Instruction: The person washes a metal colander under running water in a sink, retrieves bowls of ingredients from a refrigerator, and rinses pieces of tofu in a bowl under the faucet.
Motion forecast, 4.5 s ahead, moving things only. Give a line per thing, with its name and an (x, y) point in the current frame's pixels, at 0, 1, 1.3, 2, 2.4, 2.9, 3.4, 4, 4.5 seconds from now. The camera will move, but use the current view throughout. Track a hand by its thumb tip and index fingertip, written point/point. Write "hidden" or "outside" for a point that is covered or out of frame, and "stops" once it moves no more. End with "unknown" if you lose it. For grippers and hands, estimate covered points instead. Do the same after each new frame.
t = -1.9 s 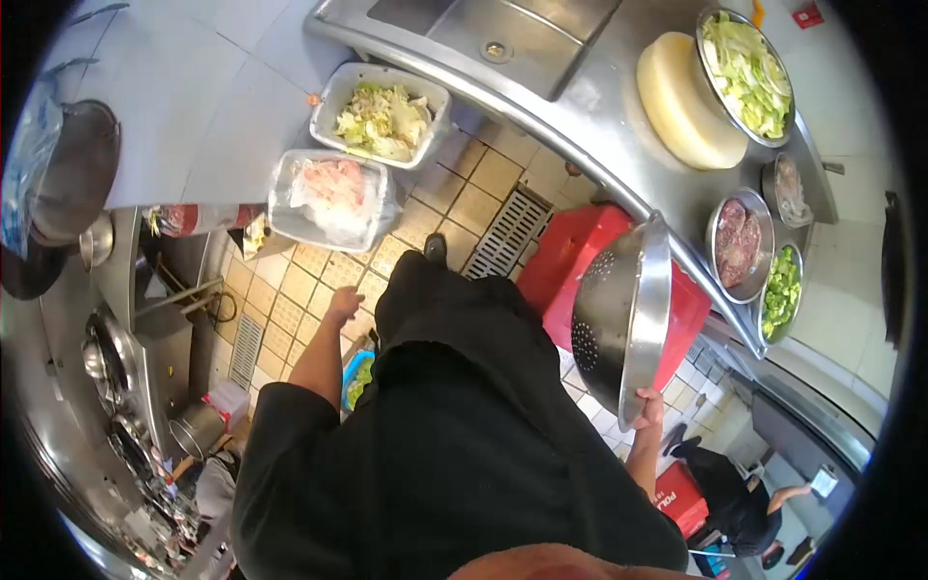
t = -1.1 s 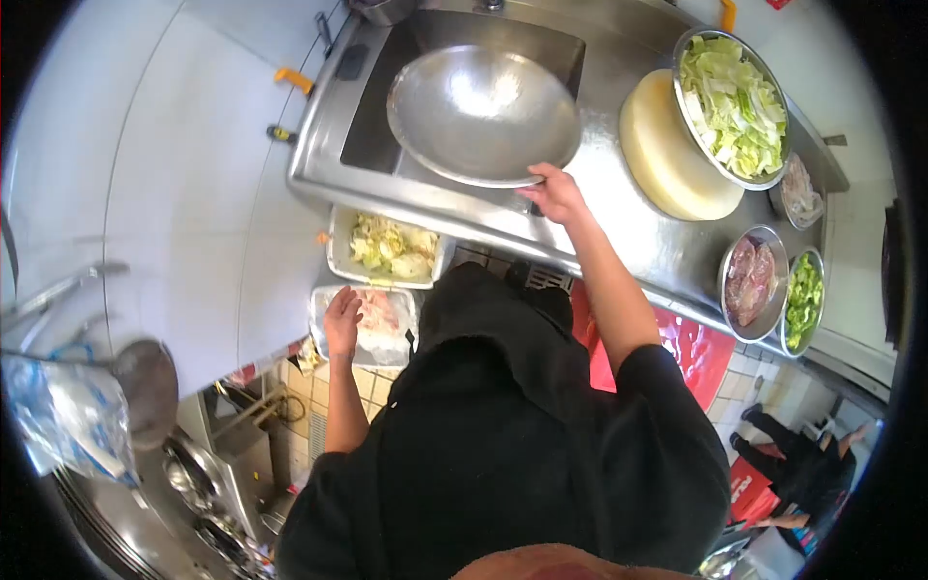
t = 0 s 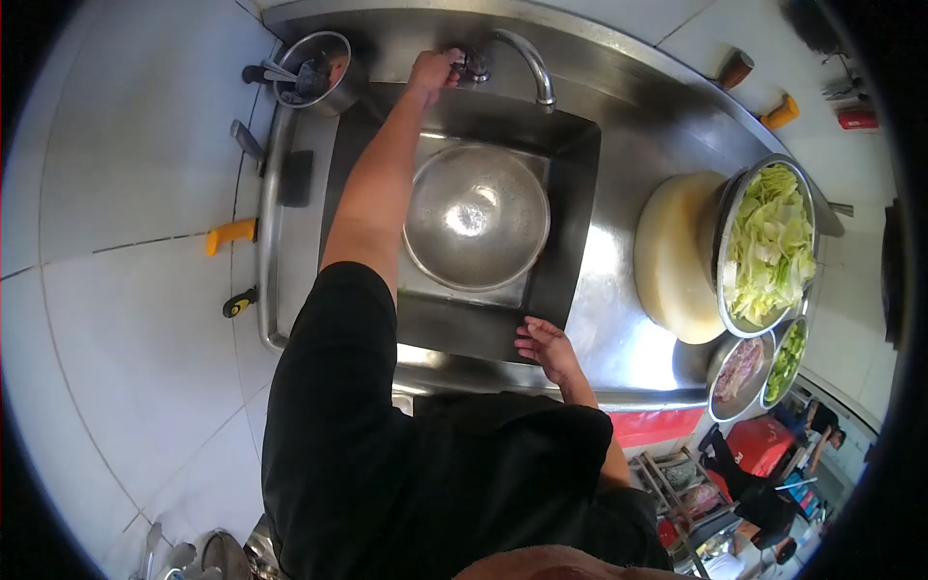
large metal colander: (476, 217) (476, 217) (476, 217) (476, 217) (476, 217) (480, 213) (424, 239) (445, 248) (469, 246)
gray scouring pad: hidden hidden hidden hidden (490, 230) (525, 288) (444, 282) (458, 281) (466, 285)
left hand: (456, 51)/(457, 60) (295, 63)/(293, 61) (304, 65)/(297, 60) (329, 59)/(321, 56) (489, 220)/(493, 205) (440, 253)/(440, 254) (357, 288)/(355, 278) (382, 296)/(378, 284) (411, 300)/(406, 293)
right hand: (533, 325)/(526, 319) (544, 272)/(537, 267) (514, 238)/(506, 231) (508, 269)/(500, 264) (499, 216)/(494, 206) (519, 271)/(518, 271) (454, 300)/(440, 283) (468, 294)/(463, 288) (483, 287)/(472, 284)

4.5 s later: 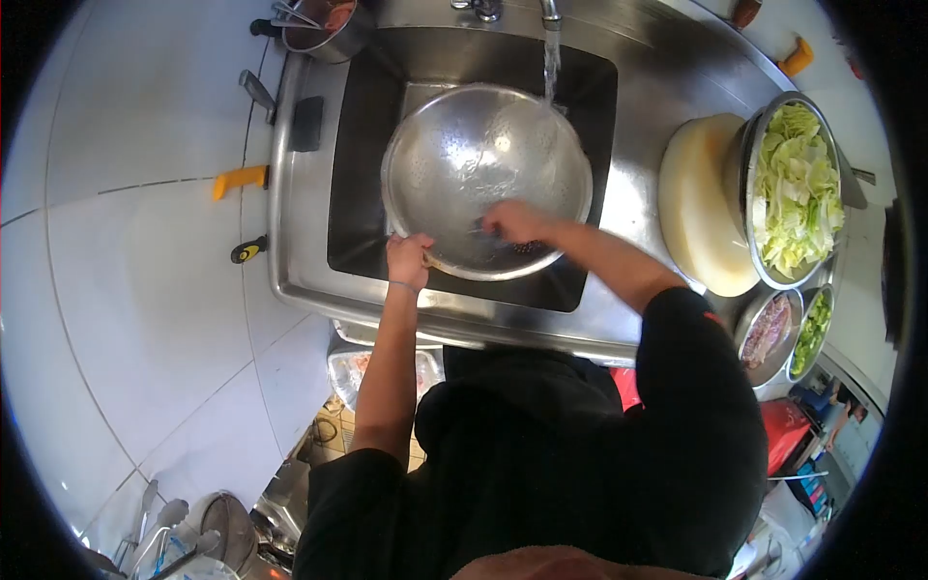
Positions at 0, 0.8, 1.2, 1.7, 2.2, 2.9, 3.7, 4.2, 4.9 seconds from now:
large metal colander: (486, 181) (455, 189) (432, 154) (485, 179) (487, 187) (521, 145) (495, 152) (460, 159) (485, 159)
gray scouring pad: (484, 226) (518, 121) (527, 179) (508, 83) (502, 89) (563, 170) (524, 65) (516, 110) hidden
left hand: (426, 238)/(420, 232) (383, 240)/(384, 224) (380, 215)/(362, 196) (394, 220)/(399, 195) (391, 197)/(401, 168) (552, 112)/(552, 112) (461, 203)/(462, 164) (442, 217)/(443, 183) (454, 163)/(471, 152)
right hand: (501, 228)/(490, 225) (523, 134)/(524, 117) (520, 182)/(524, 173) (515, 99)/(503, 66) (510, 105)/(503, 75) (574, 191)/(580, 171) (519, 72)/(517, 69) (514, 112)/(516, 109) (498, 115)/(503, 94)

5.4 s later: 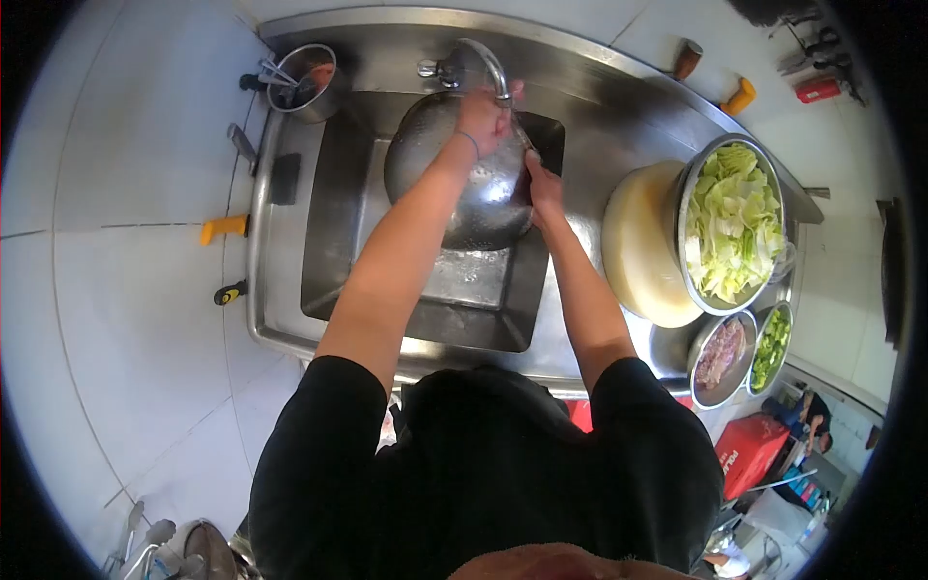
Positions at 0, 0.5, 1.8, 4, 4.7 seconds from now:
large metal colander: (461, 171) (493, 181) (417, 219) hidden hidden
left hand: (514, 85)/(518, 98) (418, 190)/(423, 195) (359, 264)/(354, 248) (342, 107)/(346, 102) (431, 63)/(432, 72)
right hand: (530, 153)/(519, 168) (576, 175)/(556, 184) (493, 297)/(487, 276) unknown

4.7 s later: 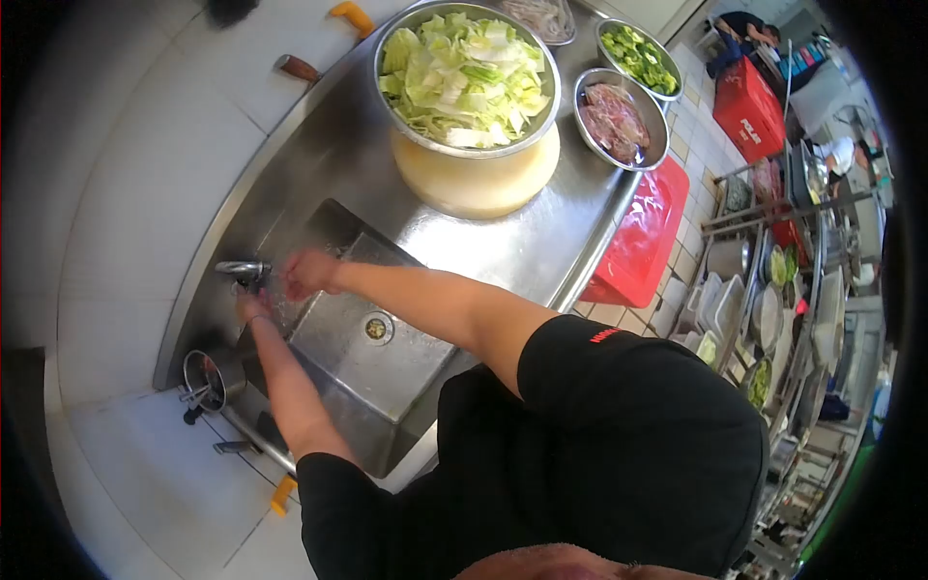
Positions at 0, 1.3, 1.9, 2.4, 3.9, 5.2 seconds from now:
left hand: (236, 281)/(246, 281) (399, 279)/(392, 285) (638, 302)/(636, 291) (650, 296)/(639, 302) (773, 121)/(764, 115) (767, 99)/(765, 100)
right hand: (285, 278)/(284, 280) (727, 331)/(723, 329) (651, 402)/(633, 408) (695, 379)/(679, 380) (769, 123)/(763, 119) (758, 130)/(754, 131)

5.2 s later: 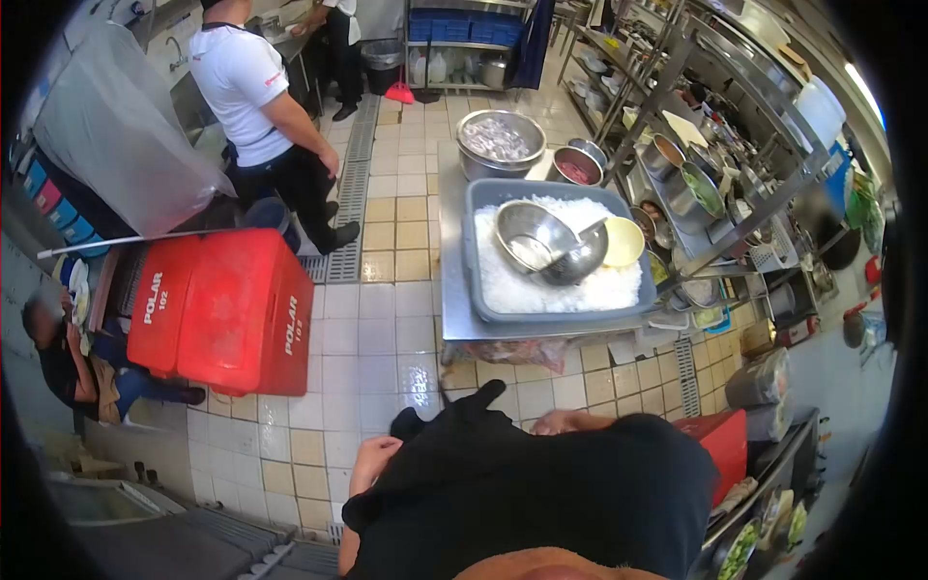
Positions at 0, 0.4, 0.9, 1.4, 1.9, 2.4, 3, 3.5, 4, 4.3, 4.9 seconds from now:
left hand: (400, 445)/(399, 444) (374, 419)/(377, 419) outside unknown
right hand: (531, 433)/(532, 436) (479, 408)/(483, 409) (327, 355)/(332, 359) (320, 451)/(325, 448) (362, 436)/(367, 433) (446, 524)/(443, 523) (552, 521)/(547, 520) (595, 517)/(580, 505) unknown

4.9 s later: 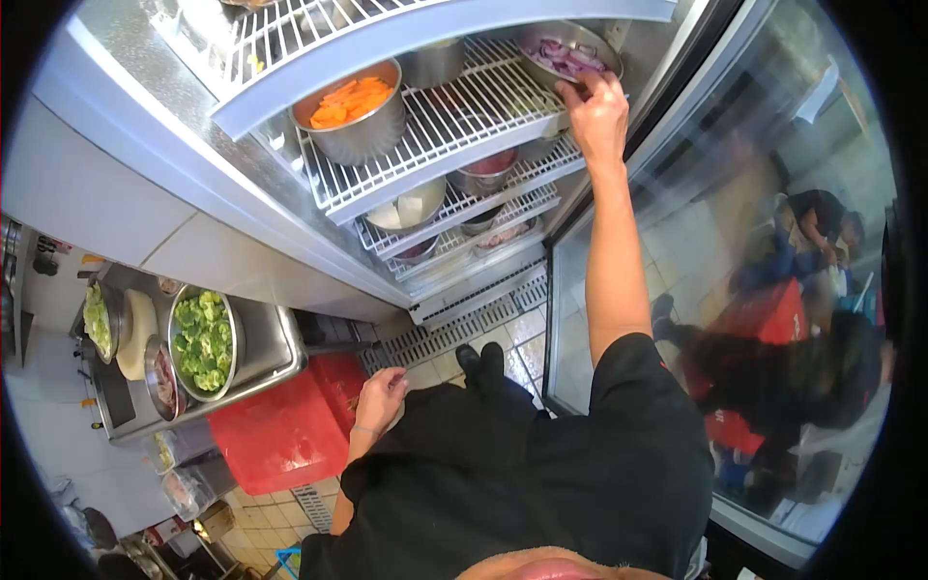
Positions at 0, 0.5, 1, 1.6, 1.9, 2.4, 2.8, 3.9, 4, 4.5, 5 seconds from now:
metal bowl of white tofu pieces: (405, 204) (405, 204) (405, 204) (403, 204) (400, 199) (410, 226) (405, 333) (354, 425) (356, 421) (353, 406) (344, 395)
left hand: (405, 382)/(401, 373) (405, 364)/(403, 353) (424, 307)/(415, 286) (405, 218)/(399, 228) (390, 219)/(392, 218) (401, 266)/(406, 260) (396, 374)/(390, 350) (360, 452)/(348, 438) (362, 449)/(350, 435) (360, 437)/(347, 420) (351, 428)/(337, 411)
right hand: (566, 87)/(578, 76) (511, 155)/(514, 147) (511, 241)/(511, 236) (490, 294)/(489, 292) (502, 283)/(499, 282) (517, 285)/(515, 283) (523, 301)/(520, 299) (500, 365)/(501, 361) (502, 367)/(504, 363) (516, 257)/(514, 252) (482, 3)/(489, 0)

